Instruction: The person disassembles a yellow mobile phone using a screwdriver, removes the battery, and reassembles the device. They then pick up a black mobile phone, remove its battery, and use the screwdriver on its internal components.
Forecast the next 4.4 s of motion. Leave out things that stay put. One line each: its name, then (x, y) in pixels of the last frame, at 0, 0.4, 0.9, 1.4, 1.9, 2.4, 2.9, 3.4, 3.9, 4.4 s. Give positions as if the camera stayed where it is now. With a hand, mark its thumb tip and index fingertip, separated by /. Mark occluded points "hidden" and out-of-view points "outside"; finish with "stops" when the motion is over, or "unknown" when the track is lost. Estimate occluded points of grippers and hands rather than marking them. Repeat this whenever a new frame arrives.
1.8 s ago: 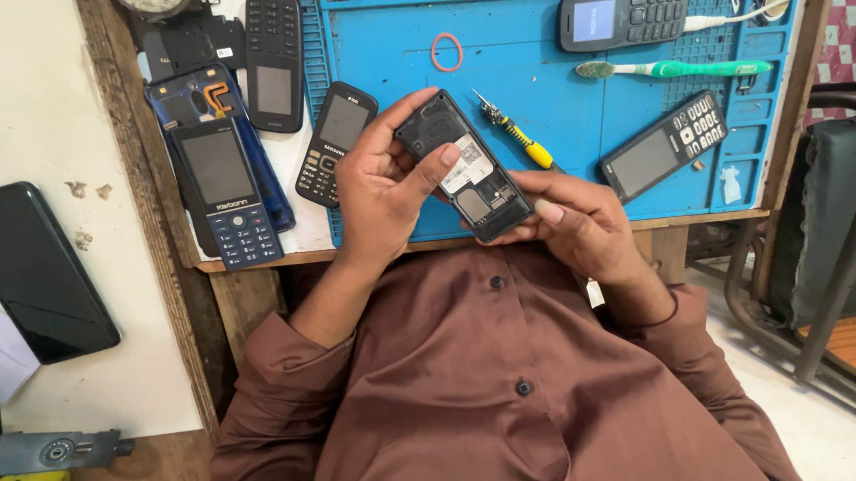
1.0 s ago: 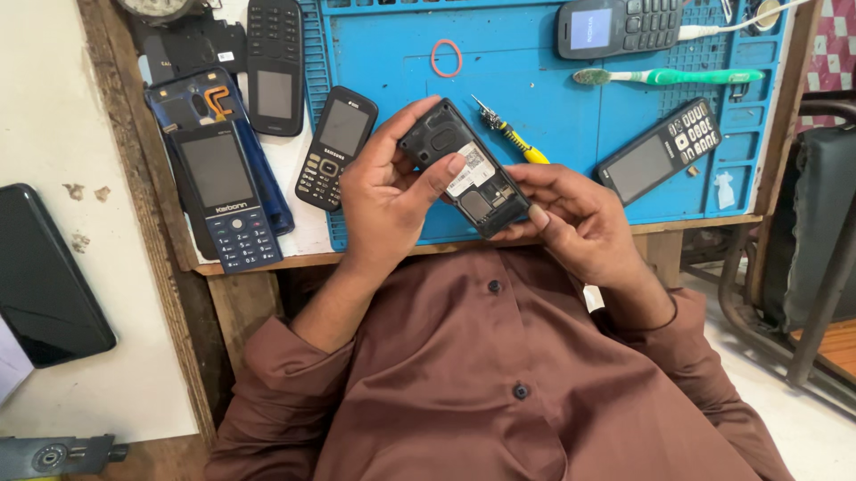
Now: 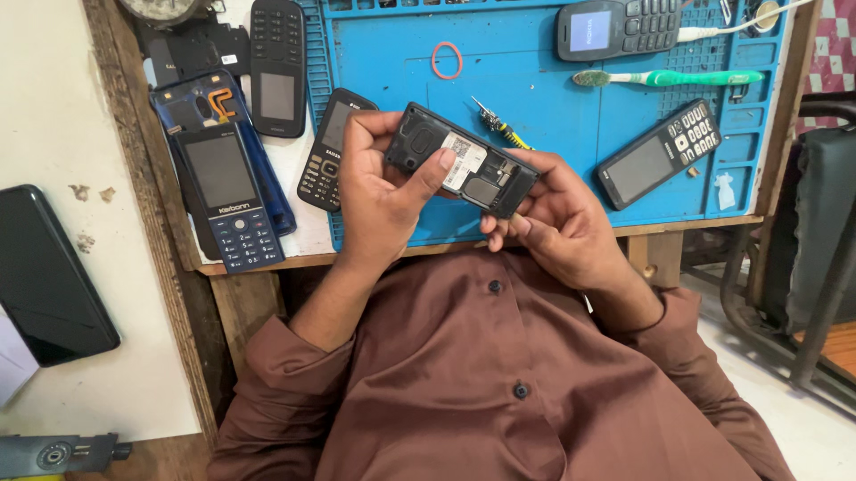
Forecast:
black phone with open battery compartment: (461, 160) (464, 160) (465, 156) (444, 184) (435, 176) (440, 141) (454, 132) (461, 131) (485, 176) (468, 172)
left hand: (447, 151)/(410, 117) (454, 153)/(410, 106) (444, 151)/(421, 108) (452, 219)/(418, 129) (440, 206)/(418, 113) (422, 157)/(450, 109) (452, 182)/(475, 123) (455, 182)/(472, 123) (466, 191)/(482, 149) (445, 173)/(472, 153)
right hand: (519, 221)/(510, 152) (515, 221)/(508, 149) (518, 214)/(515, 146) (483, 227)/(474, 161) (471, 199)/(455, 168) (447, 224)/(458, 182) (462, 207)/(479, 183) (464, 205)/(481, 177) (498, 153)/(502, 102) (515, 147)/(507, 110)

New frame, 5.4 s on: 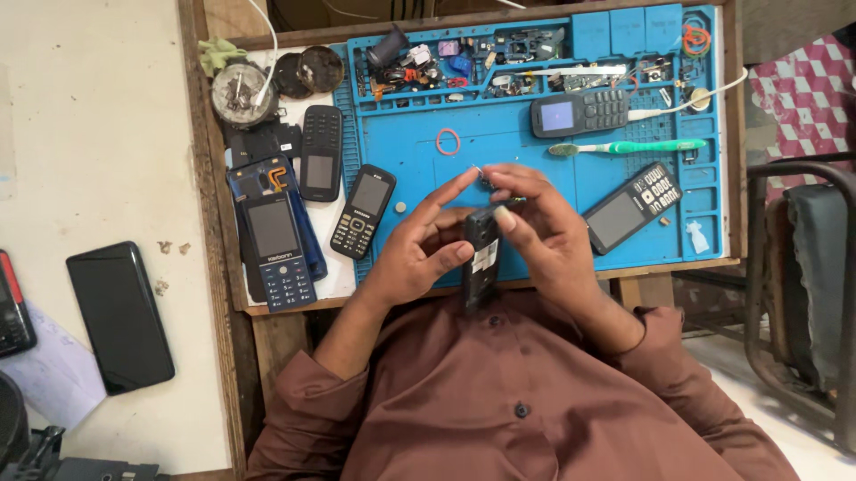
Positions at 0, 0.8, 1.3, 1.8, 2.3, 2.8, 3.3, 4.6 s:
left hand: (469, 249)/(469, 177) (485, 266)/(493, 210) (489, 272)/(497, 211) (494, 277)/(502, 214) (492, 273)/(499, 213) (482, 250)/(491, 199) (480, 253)/(494, 211) (482, 260)/(494, 216)
right hand: (502, 218)/(495, 182) (501, 244)/(496, 190) (500, 253)/(509, 178) (502, 259)/(526, 173) (512, 250)/(528, 172) (502, 246)/(506, 192) (493, 254)/(499, 226) (491, 253)/(500, 222)

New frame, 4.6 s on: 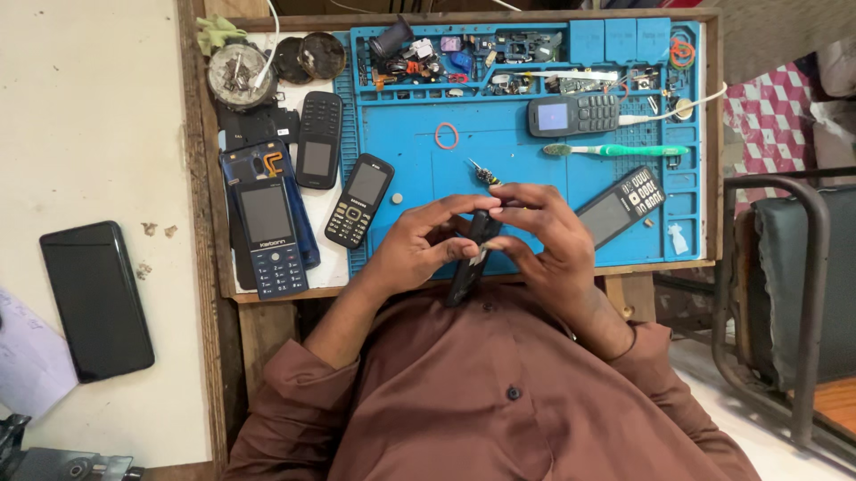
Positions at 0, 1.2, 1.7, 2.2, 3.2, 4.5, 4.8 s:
right hand: (487, 240)/(497, 209) (499, 239)/(513, 227) (498, 248)/(508, 238) (505, 248)/(533, 248) (504, 242)/(524, 243) (513, 244)/(533, 247) (509, 249)/(537, 247)

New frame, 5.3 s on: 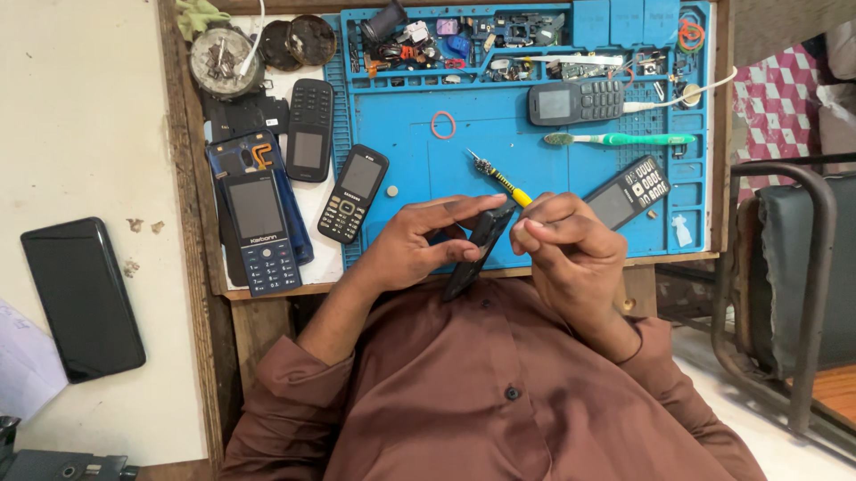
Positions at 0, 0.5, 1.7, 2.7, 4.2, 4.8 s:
black phone with open battery compartment: (477, 251) (479, 250) (491, 251) (471, 267) (476, 273) (486, 275)
left hand: (478, 253)/(496, 198) (477, 253)/(494, 200) (475, 252)/(484, 201) (458, 258)/(475, 214) (479, 276)/(486, 217) (497, 286)/(496, 219)
right hand: (524, 239)/(528, 233) (523, 245)/(539, 245) (502, 246)/(509, 194) (477, 258)/(494, 215) (520, 240)/(516, 214) (531, 243)/(524, 202)

